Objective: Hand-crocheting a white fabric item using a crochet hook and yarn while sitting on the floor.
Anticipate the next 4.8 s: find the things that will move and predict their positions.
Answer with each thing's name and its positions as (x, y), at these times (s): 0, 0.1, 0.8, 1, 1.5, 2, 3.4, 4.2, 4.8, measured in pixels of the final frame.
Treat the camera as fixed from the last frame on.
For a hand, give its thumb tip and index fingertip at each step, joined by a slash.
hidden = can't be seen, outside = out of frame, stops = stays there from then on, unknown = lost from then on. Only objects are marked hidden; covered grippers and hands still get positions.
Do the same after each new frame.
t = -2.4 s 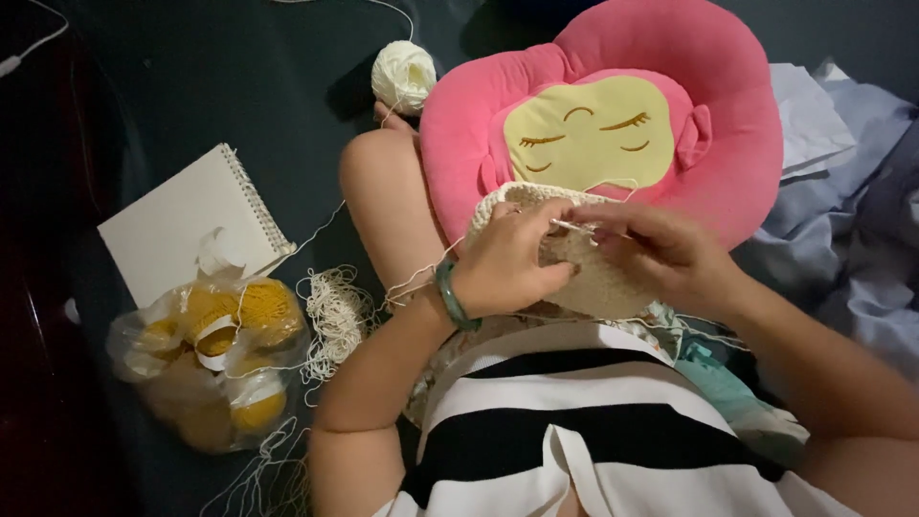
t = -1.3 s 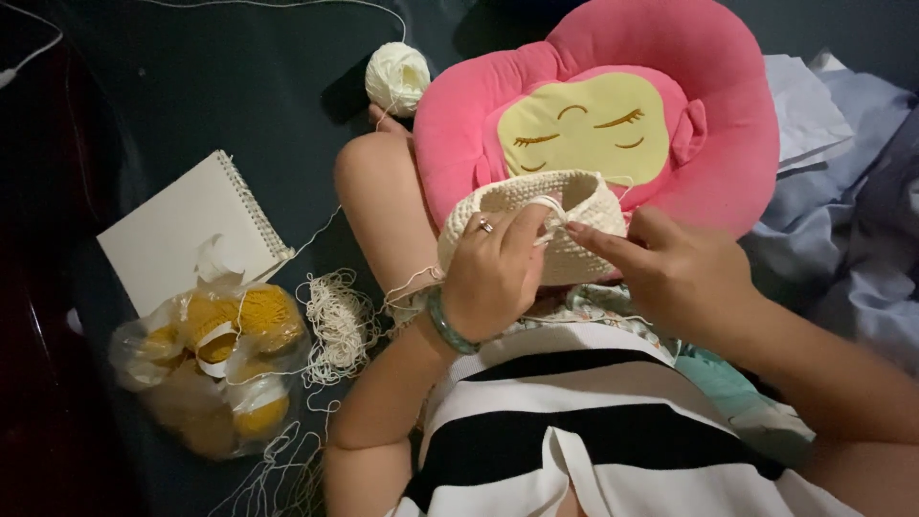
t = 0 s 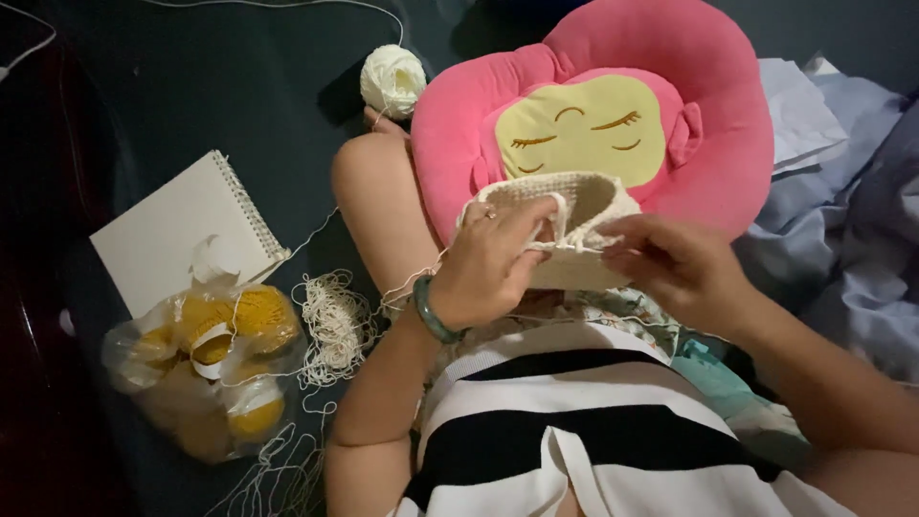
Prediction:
cream crocheted fabric piece: (554, 230) (561, 228) (560, 218) (555, 218) (553, 226) (549, 226) (548, 252) (563, 257) (562, 257)
thin metal crochet hook: (586, 247) (567, 249) (575, 203) (550, 221) (543, 243) (534, 241) (568, 245) (598, 257) (592, 255)
left hand: (537, 255)/(556, 201) (544, 255)/(569, 207) (525, 267)/(504, 215) (564, 255)/(537, 221) (541, 260)/(532, 260) (526, 261)/(527, 237) (548, 274)/(546, 227) (544, 285)/(570, 252) (542, 282)/(567, 251)
right hand: (618, 259)/(602, 237) (598, 256)/(573, 235) (607, 244)/(582, 204) (600, 268)/(564, 228) (572, 268)/(546, 237) (568, 267)/(546, 236) (597, 267)/(580, 248) (638, 261)/(623, 249) (643, 260)/(615, 247)

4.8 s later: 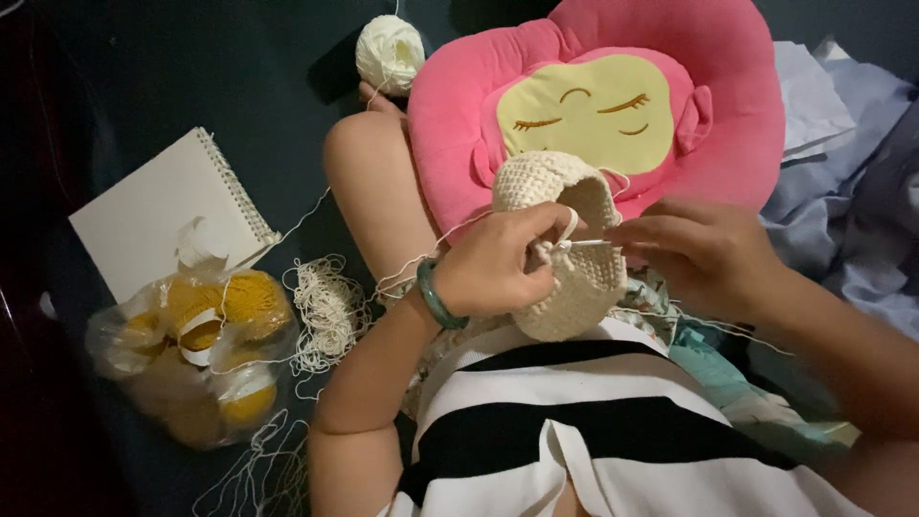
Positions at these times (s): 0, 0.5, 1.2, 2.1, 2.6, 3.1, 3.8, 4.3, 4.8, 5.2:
cream crocheted fabric piece: (561, 244) (566, 247) (568, 200) (543, 156) (541, 180) (542, 176) (543, 221) (544, 231) (555, 229) (543, 180)
thin metal crochet hook: (592, 243) (608, 250) (548, 217) (537, 193) (569, 204) (548, 211) (563, 211) (574, 231) (541, 225) (545, 213)
left hand: (540, 270)/(567, 239) (553, 272)/(573, 249) (522, 240)/(538, 193) (520, 208)/(499, 181) (519, 218)/(525, 181) (533, 218)/(539, 176) (535, 232)/(534, 163) (519, 250)/(553, 207) (529, 245)/(547, 209) (515, 226)/(522, 191)
right hand: (644, 248)/(616, 234) (663, 251)/(638, 240) (599, 229)/(568, 217) (551, 206)/(545, 183) (604, 217)/(586, 213) (569, 229)/(546, 195) (593, 223)/(578, 208) (612, 238)/(598, 223) (597, 241)/(552, 219) (625, 241)/(567, 217)

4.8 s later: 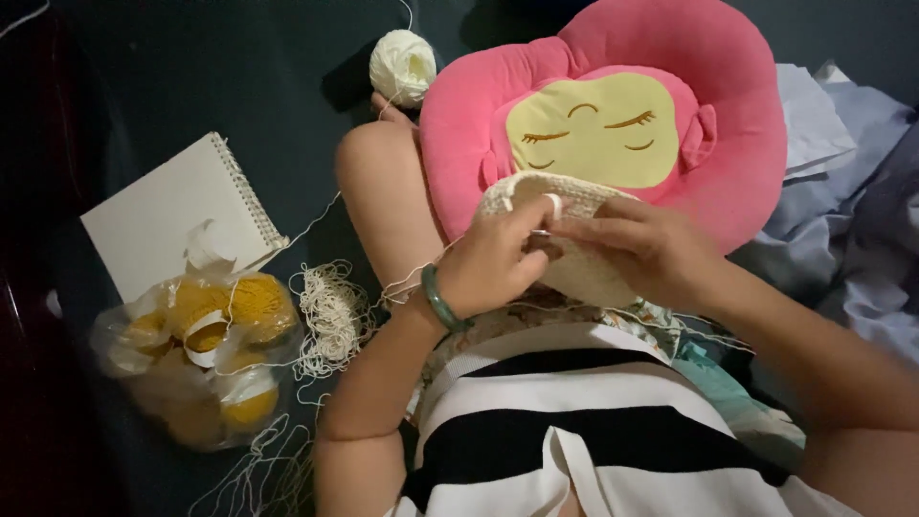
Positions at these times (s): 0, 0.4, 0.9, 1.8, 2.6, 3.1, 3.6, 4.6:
cream crocheted fabric piece: (563, 237) (552, 189) (540, 181) (577, 182) (545, 196) (543, 261) (553, 270) (541, 199)
thin metal crochet hook: (549, 233) (552, 222) (555, 202) (578, 206) (567, 201) (580, 227) (592, 246) (559, 212)
left hand: (537, 252)/(555, 218) (524, 233)/(532, 199) (537, 222)/(543, 193) (537, 215)/(554, 190) (546, 226)/(540, 195) (524, 257)/(544, 237) (542, 267)/(562, 250) (536, 217)/(541, 190)
right hand: (602, 250)/(560, 227) (631, 251)/(574, 226) (583, 231)/(558, 208) (594, 220)/(581, 196) (589, 211)/(585, 200) (623, 226)/(607, 217) (630, 252)/(600, 232) (619, 233)/(566, 215)

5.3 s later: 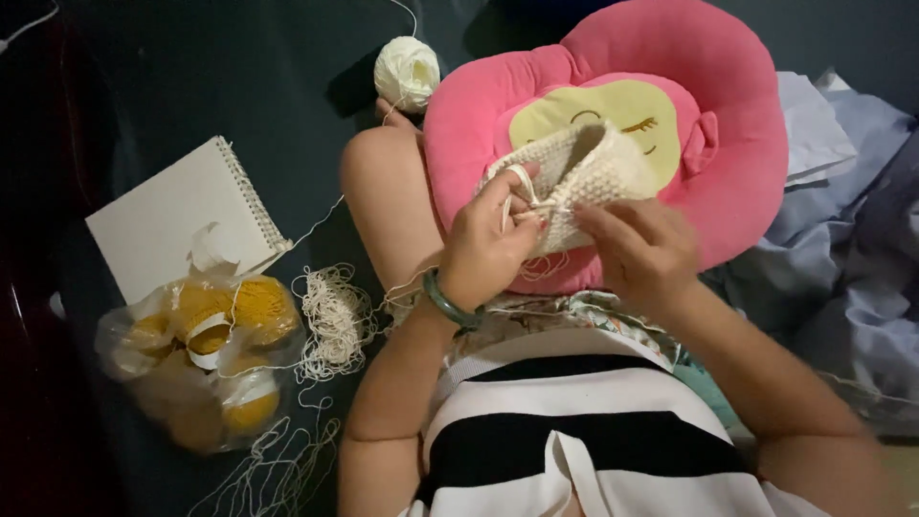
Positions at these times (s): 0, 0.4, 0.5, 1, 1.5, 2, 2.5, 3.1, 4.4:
cream crocheted fabric piece: (572, 182) (557, 196) (574, 192) (607, 164) (607, 192) (574, 280) (554, 296) (571, 299) (539, 195)
thin metal crochet hook: (564, 207) (588, 217) (574, 216) (570, 212) (564, 231) (586, 239) (589, 251) (583, 253) (553, 215)
left hand: (536, 221)/(538, 168) (549, 223)/(559, 196) (558, 223)/(568, 195) (574, 223)/(556, 209) (567, 253)/(561, 170) (563, 263)/(574, 201) (545, 264)/(559, 234) (554, 269)/(562, 243) (547, 229)/(553, 197)
right hand: (595, 217)/(577, 210) (622, 232)/(597, 211) (605, 236)/(578, 200) (604, 232)/(572, 219) (602, 242)/(568, 229) (624, 246)/(600, 236) (624, 250)/(613, 242) (616, 257)/(585, 242) (609, 236)/(559, 216)

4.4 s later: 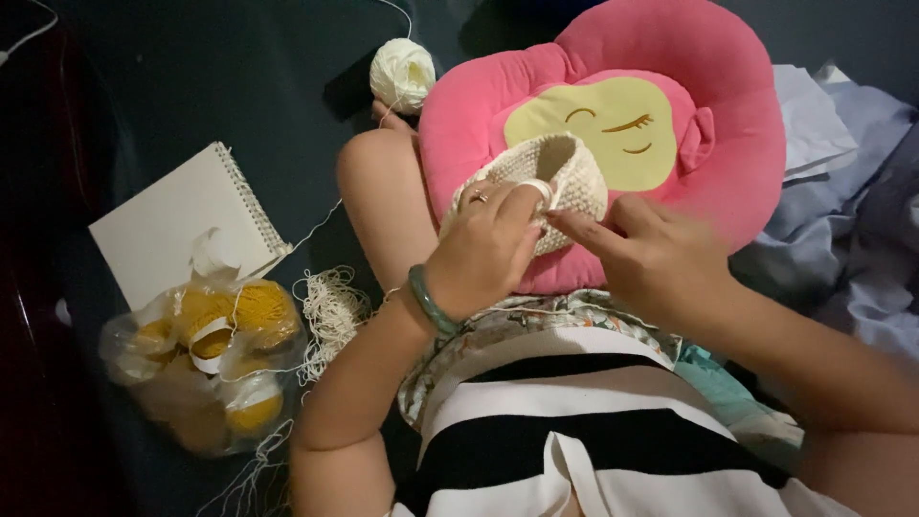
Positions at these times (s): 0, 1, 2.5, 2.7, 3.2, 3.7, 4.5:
cream crocheted fabric piece: (534, 194) (554, 184) (524, 207) (520, 206) (517, 203) (517, 208) (536, 262)
thin metal crochet hook: (549, 214) (585, 226) (530, 201) (511, 205) (509, 217) (527, 237) (549, 240)
left hand: (543, 228)/(548, 196) (543, 232)/(555, 213) (442, 297)/(444, 261) (457, 285)/(423, 244) (503, 255)/(527, 244) (480, 259)/(481, 233) (524, 257)/(534, 218)
right hand: (605, 234)/(554, 214) (609, 234)/(590, 215) (561, 238)/(542, 196) (551, 247)/(518, 204) (538, 244)/(514, 207) (536, 255)/(537, 237) (580, 243)/(569, 238)

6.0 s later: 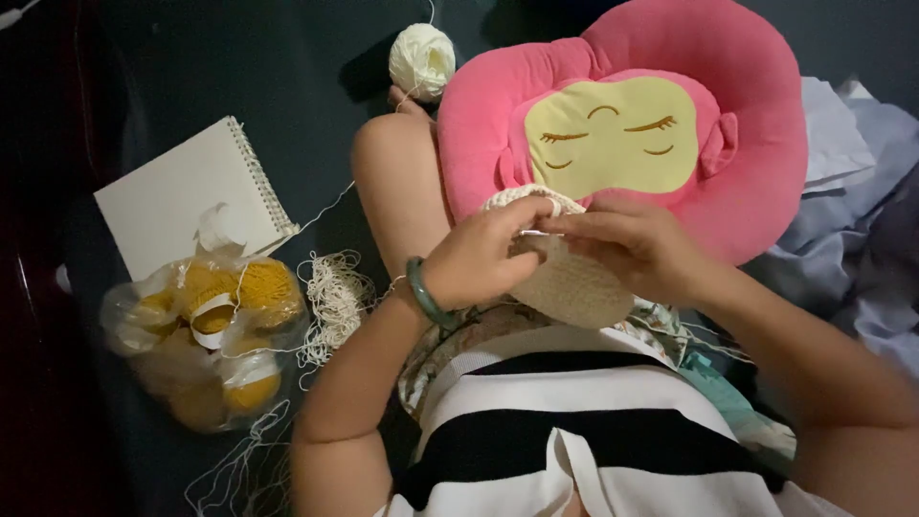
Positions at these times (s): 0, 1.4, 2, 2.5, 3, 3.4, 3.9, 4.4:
cream crocheted fabric piece: (560, 258) (576, 158) (564, 192) (571, 201) (568, 191) (564, 231) (556, 257) (560, 288)
thin metal crochet hook: (541, 233) (547, 203) (585, 234) (549, 231) (566, 230) (569, 231) (579, 240) (589, 250)
left hand: (531, 261)/(557, 215) (542, 212)/(529, 175) (545, 234)/(554, 211) (541, 250)/(555, 218) (550, 238)/(542, 184) (540, 239)/(565, 197) (561, 254)/(565, 234) (544, 280)/(569, 261)
right hand: (572, 250)/(551, 228) (562, 227)/(566, 207) (623, 244)/(601, 230) (597, 242)/(560, 227) (571, 241)/(561, 215) (593, 242)/(579, 234) (620, 244)/(596, 239) (640, 258)/(625, 243)

